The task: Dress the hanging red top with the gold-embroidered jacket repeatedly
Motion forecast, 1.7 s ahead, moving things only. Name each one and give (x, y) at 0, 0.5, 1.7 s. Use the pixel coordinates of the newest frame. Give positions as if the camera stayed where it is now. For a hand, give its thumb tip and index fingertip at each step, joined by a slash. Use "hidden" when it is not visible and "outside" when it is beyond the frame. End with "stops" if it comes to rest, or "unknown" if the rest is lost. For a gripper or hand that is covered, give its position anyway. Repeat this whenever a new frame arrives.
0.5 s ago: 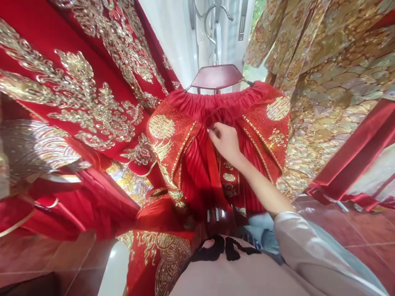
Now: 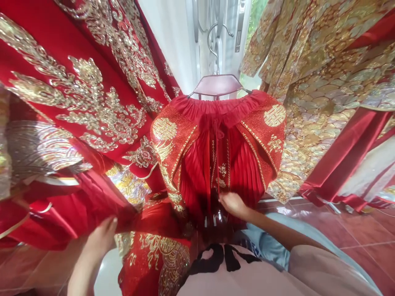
right hand: (220, 196)/(221, 200) (224, 132)/(217, 122) (221, 174)/(211, 165)

